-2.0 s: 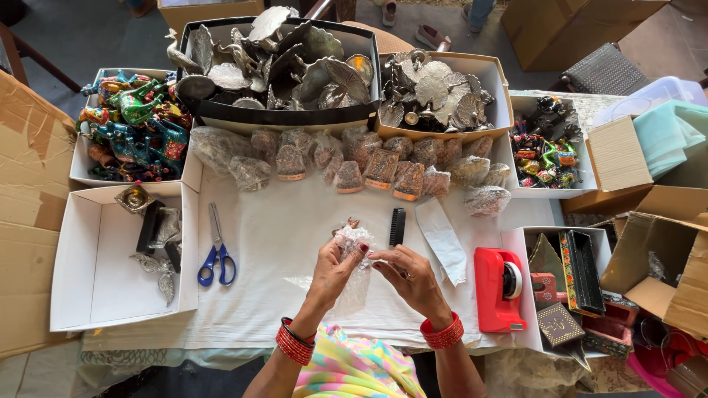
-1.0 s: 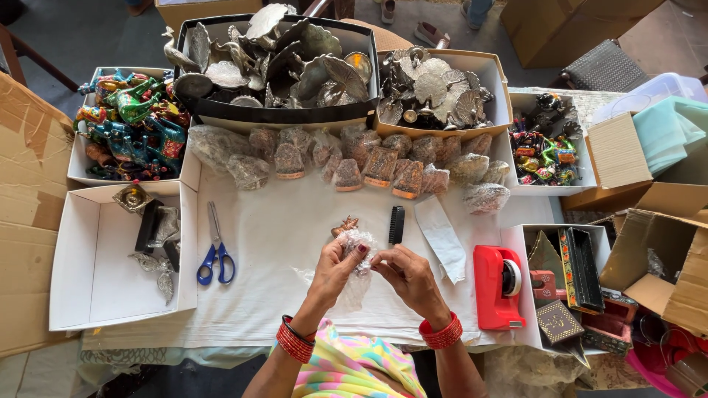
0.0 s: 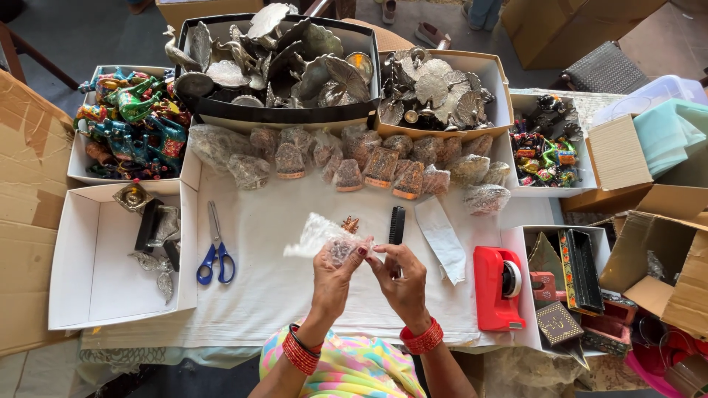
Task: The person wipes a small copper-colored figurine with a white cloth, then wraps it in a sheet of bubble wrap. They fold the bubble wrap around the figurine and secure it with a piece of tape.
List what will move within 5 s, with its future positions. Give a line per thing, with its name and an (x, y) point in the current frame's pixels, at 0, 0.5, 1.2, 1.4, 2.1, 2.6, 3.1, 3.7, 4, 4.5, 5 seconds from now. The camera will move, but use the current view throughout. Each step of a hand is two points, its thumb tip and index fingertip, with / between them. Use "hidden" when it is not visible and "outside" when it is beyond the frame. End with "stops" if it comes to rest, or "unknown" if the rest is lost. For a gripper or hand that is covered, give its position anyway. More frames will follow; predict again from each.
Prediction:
clear bubble wrap sheet: (332, 243) (331, 251) (330, 247) (330, 247) (329, 239) (329, 225) (327, 235) (326, 251) (335, 251) (343, 254) (339, 260)
left hand: (360, 249)/(360, 242) (360, 252)/(357, 242) (362, 254)/(359, 246) (364, 254)/(358, 249) (364, 258)/(361, 250) (371, 269)/(360, 266) (344, 248)/(352, 242) (356, 250)/(355, 248) (370, 259)/(366, 255) (373, 265)/(368, 262) (374, 276)/(370, 273)
right hand: (368, 260)/(376, 249) (373, 253)/(377, 245) (374, 253)/(374, 243) (377, 250)/(376, 244) (376, 242)/(373, 243) (398, 237)/(391, 236) (391, 239)/(386, 224) (375, 252)/(372, 241) (379, 250)/(377, 245) (385, 240)/(384, 241) (391, 227)/(389, 230)

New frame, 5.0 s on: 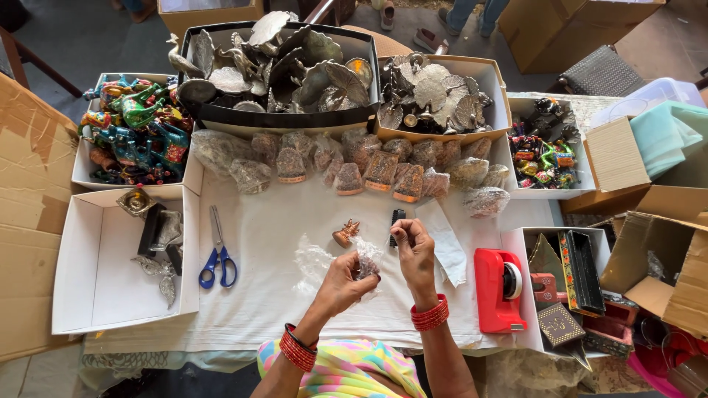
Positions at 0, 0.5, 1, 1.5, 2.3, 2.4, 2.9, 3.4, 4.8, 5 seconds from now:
clear bubble wrap sheet: (341, 262) (346, 262) (339, 256) (341, 258) (309, 268) (304, 271) (314, 275) (347, 250) (333, 255) (342, 249)
small scrap of clear tape: hidden hidden hidden hidden hidden hidden hidden (411, 219) (393, 239) (386, 230)
left hand: (376, 277)/(371, 275) (379, 283)/(379, 249) (375, 258)/(378, 253) (380, 253)/(376, 241) (355, 263)/(352, 243) (351, 267)/(351, 245) (352, 262)/(356, 248) (366, 243)/(381, 234) (353, 245)/(363, 248) (370, 248)/(369, 229)
right hand: (393, 229)/(391, 232) (419, 215)/(416, 215) (435, 227)/(409, 233) (389, 238)/(389, 238) (370, 255)/(372, 247) (363, 257)/(365, 253) (368, 235)/(369, 233) (422, 216)/(427, 216) (395, 231)/(392, 223) (390, 236)/(389, 224)

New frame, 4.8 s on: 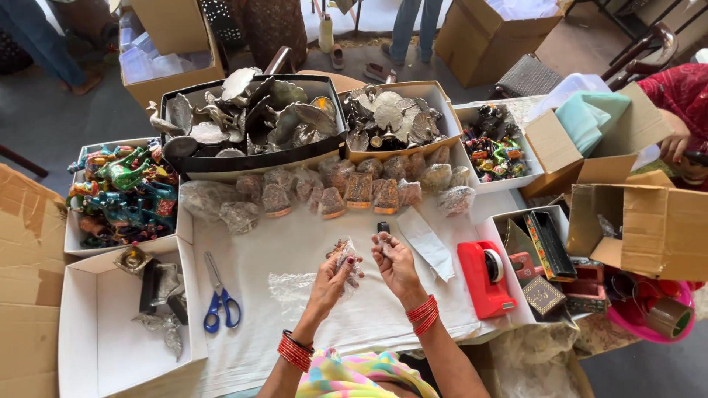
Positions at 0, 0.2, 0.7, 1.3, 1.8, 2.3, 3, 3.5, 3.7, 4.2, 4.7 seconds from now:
clear bubble wrap sheet: (334, 270) (341, 264) (333, 264) (336, 241) (338, 237) (352, 239) (350, 253) (347, 249) (341, 251) (333, 254) (323, 267)
left hand: (351, 258)/(360, 259) (367, 256)/(362, 240) (352, 251)/(354, 250) (306, 225)/(337, 219) (309, 224)/(337, 219) (322, 221)/(351, 222) (313, 228)/(346, 232) (372, 259)/(356, 231) (367, 254)/(364, 238) (368, 258)/(368, 240) (359, 266)/(354, 247)
right hand: (386, 240)/(382, 234) (383, 244)/(379, 234) (397, 245)/(397, 242) (426, 270)/(428, 275) (422, 306)/(421, 294) (447, 345)/(437, 341) (395, 238)/(381, 222) (383, 235)/(380, 237) (380, 236)/(377, 239) (381, 230)/(378, 233) (428, 209)/(425, 213)

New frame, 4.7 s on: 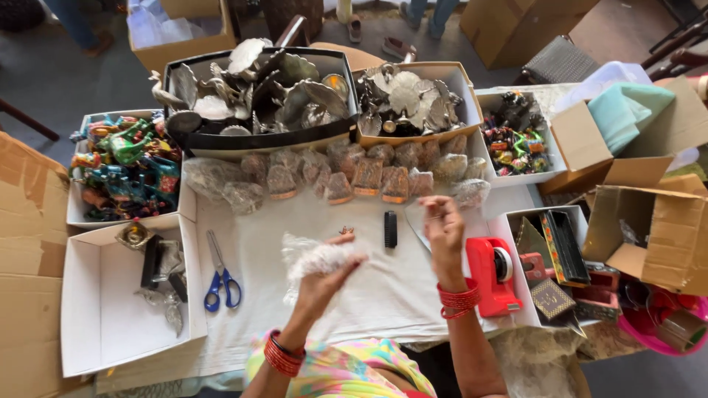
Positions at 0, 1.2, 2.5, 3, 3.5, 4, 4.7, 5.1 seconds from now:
clear bubble wrap sheet: (321, 261) (325, 232) (315, 213) (298, 221) (297, 215) (285, 213) (301, 207) (281, 210)
left hand: (359, 262)/(354, 241) (338, 234)/(355, 232) (327, 233)/(330, 232) (318, 224)/(325, 223) (315, 219)/(328, 218) (314, 228)/(318, 223) (339, 229)/(331, 218) (332, 229)/(320, 222)
right hand: (434, 204)/(430, 207) (382, 231)/(376, 235) (400, 227)/(391, 222) (444, 312)/(435, 317) (428, 245)/(426, 236) (234, 383)/(208, 367) (342, 253)/(354, 236) (356, 243)/(358, 229)

